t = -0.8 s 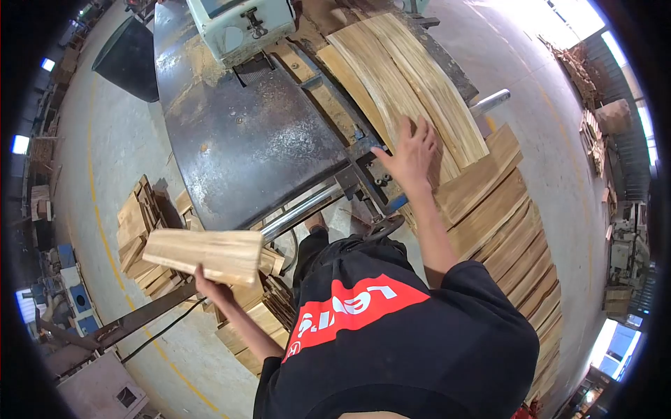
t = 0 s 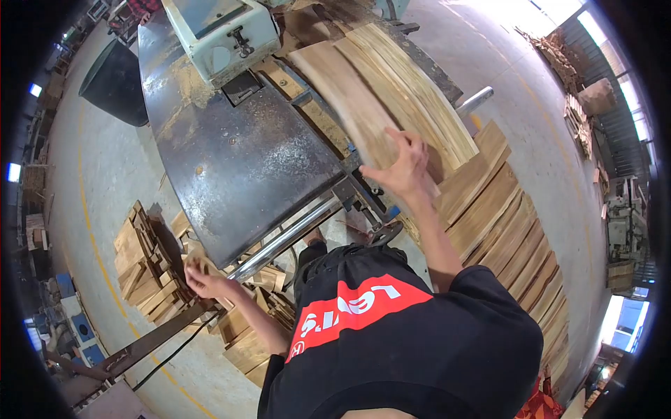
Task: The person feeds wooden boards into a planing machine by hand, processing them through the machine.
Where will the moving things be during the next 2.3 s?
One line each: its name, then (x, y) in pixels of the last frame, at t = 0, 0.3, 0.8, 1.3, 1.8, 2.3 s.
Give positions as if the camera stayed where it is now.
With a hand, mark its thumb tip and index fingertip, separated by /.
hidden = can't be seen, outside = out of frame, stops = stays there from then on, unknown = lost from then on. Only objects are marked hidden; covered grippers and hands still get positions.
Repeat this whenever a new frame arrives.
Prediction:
long tan wooden board: (353, 105) (287, 151) (220, 269) (232, 300) (200, 272) hidden
left hand: (188, 268)/(188, 260) (263, 188)/(288, 177) (191, 281)/(216, 265) (224, 302)/(233, 294) (199, 334)/(215, 325) (280, 290)/(282, 286)
right hand: (368, 170)/(389, 130) (327, 211)/(324, 165) (423, 130)/(442, 101) (417, 144)/(441, 114) (416, 136)/(442, 110) (422, 139)/(451, 113)

